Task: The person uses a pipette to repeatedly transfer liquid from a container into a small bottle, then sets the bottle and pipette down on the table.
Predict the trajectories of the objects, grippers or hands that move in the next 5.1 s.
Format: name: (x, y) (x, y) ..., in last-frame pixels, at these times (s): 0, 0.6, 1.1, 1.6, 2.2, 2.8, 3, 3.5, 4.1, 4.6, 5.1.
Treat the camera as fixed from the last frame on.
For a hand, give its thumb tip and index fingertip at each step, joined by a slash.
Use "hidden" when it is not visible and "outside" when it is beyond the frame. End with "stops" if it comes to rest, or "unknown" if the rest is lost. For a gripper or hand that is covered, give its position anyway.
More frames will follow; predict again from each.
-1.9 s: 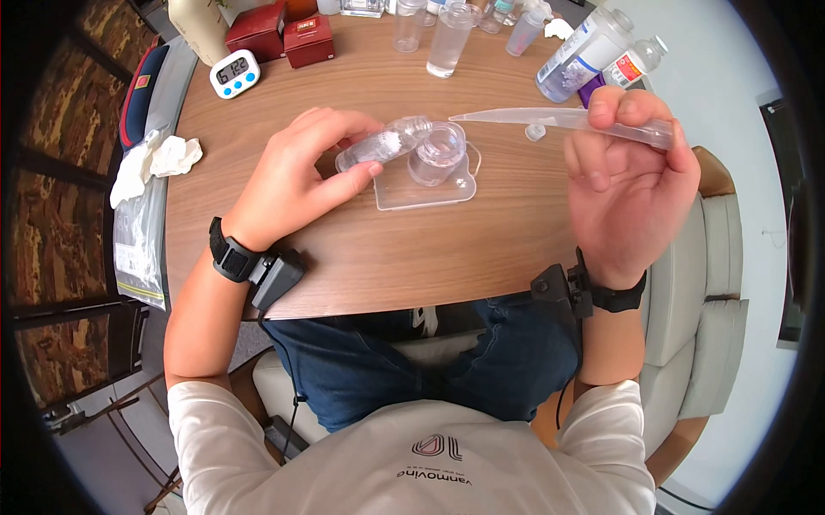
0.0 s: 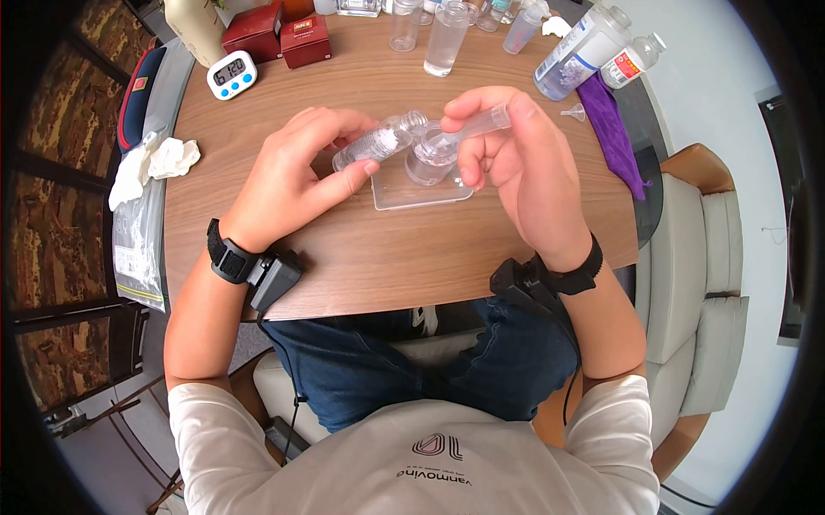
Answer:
translucent plastic pipette: (468, 129) (473, 130) (544, 123) (536, 117) (463, 132) (471, 128) (469, 131) (552, 120) (538, 123) (468, 132) (471, 129)
right hand: (515, 92)/(452, 110) (518, 96)/(458, 113) (667, 128)/(609, 115) (663, 125)/(586, 104) (513, 100)/(458, 109) (524, 89)/(450, 108) (523, 94)/(456, 109) (678, 133)/(627, 117) (668, 127)/(590, 114) (527, 93)/(465, 110) (521, 91)/(453, 110)

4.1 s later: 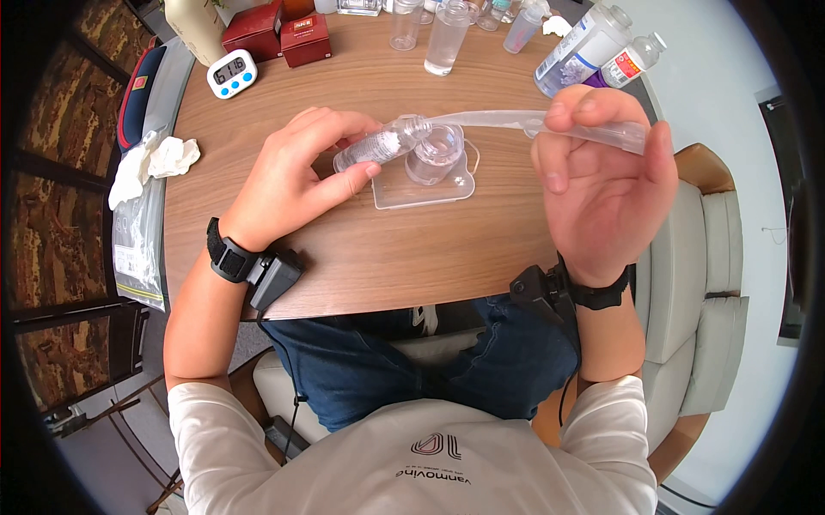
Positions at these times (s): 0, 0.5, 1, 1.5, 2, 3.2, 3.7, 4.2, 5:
translucent plastic pipette: (539, 122) (468, 131) (471, 128) (463, 134) (514, 131) (544, 129) (468, 129) (472, 128) (546, 114)
right hand: (668, 126)/(591, 113) (527, 92)/(465, 109) (522, 90)/(454, 109) (502, 108)/(439, 120) (603, 112)/(531, 121) (643, 122)/(565, 111) (514, 92)/(455, 109) (521, 92)/(457, 107) (665, 129)/(601, 114)

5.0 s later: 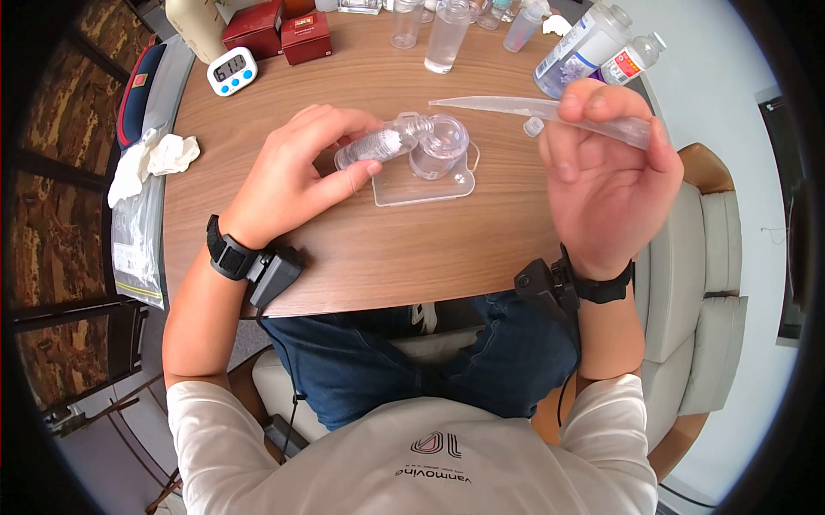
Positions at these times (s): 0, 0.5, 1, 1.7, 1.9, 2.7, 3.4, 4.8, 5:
small clear plastic bottle: (383, 143) (383, 142) (379, 135) (369, 132) (371, 134) (373, 146) (384, 146) (379, 139) (379, 139)
translucent plastic pipette: (545, 111) (541, 118) (555, 128) (465, 130) (467, 130) (564, 117) (545, 130) (477, 115) (478, 116)
left hand: (371, 168)/(373, 129) (372, 164)/(371, 127) (369, 160)/(367, 122) (359, 159)/(358, 121) (360, 159)/(360, 120) (364, 169)/(369, 134) (370, 171)/(374, 133) (370, 163)/(367, 127) (370, 163)/(367, 127)
right hand: (664, 126)/(599, 111) (664, 129)/(596, 113) (661, 126)/(576, 114) (517, 96)/(450, 109) (509, 104)/(447, 103) (670, 128)/(611, 116) (666, 150)/(584, 119) (520, 82)/(461, 100) (517, 85)/(465, 108)

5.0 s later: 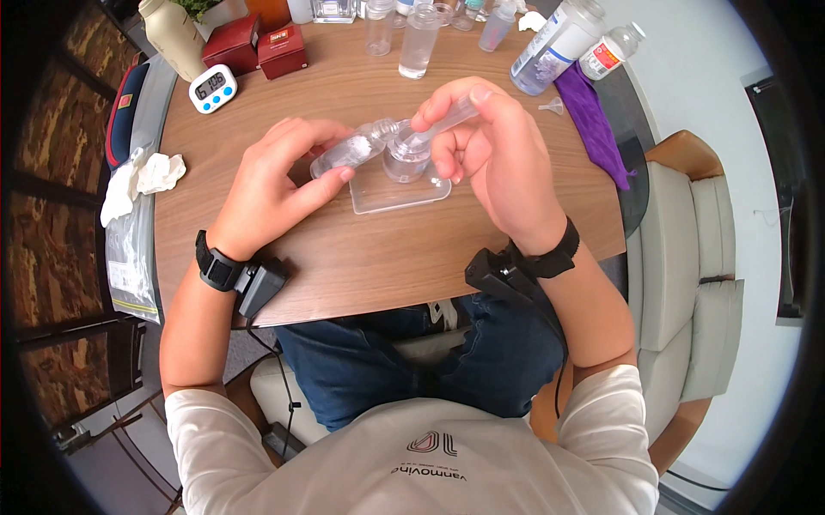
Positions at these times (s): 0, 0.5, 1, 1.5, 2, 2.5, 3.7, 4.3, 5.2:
translucent plastic pipette: (445, 121) (513, 121) (504, 121) (445, 125) (438, 124) (443, 124) (503, 120) (438, 128) (444, 126)
right hand: (483, 87)/(433, 114) (636, 114)/(570, 115) (632, 115)/(552, 113) (503, 85)/(447, 109) (480, 83)/(426, 112) (485, 86)/(427, 112) (632, 113)/(548, 107) (478, 89)/(428, 115) (485, 88)/(427, 117)

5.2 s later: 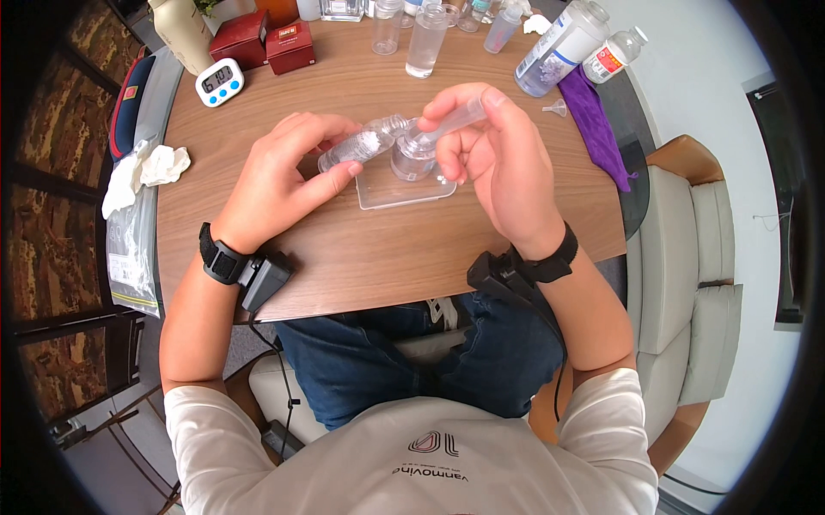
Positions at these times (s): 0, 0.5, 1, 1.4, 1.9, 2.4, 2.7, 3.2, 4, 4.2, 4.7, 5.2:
translucent plastic pipette: (454, 122) (540, 112) (515, 116) (515, 118) (448, 127) (449, 125) (453, 123) (538, 112) (513, 115) (512, 116) (520, 121) (448, 129)
right hand: (495, 86)/(437, 114) (654, 119)/(599, 115) (628, 114)/(561, 112) (635, 111)/(562, 111) (489, 87)/(437, 116) (488, 85)/(436, 116) (491, 87)/(438, 113) (653, 117)/(600, 112) (631, 107)/(559, 99) (627, 109)/(558, 102) (618, 110)/(545, 108) (493, 91)/(426, 114)

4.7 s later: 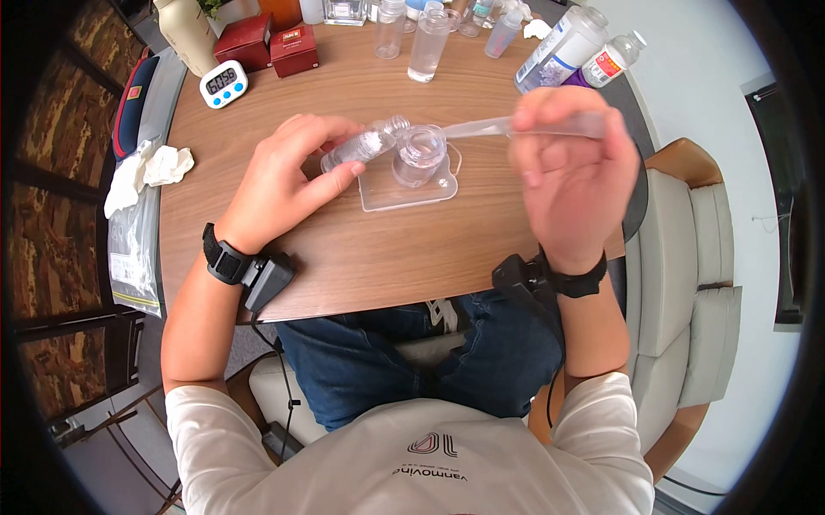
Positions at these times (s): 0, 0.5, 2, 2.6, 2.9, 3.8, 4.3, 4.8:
translucent plastic pipette: (521, 125) (450, 132) (513, 123) (523, 131) (448, 135) (450, 134) (535, 126) (514, 123)
right hand: (615, 114)/(545, 113) (494, 96)/(429, 118) (628, 120)/(557, 114) (631, 124)/(546, 119) (486, 101)/(432, 122) (495, 97)/(433, 123) (622, 116)/(565, 124) (634, 121)/(564, 124)

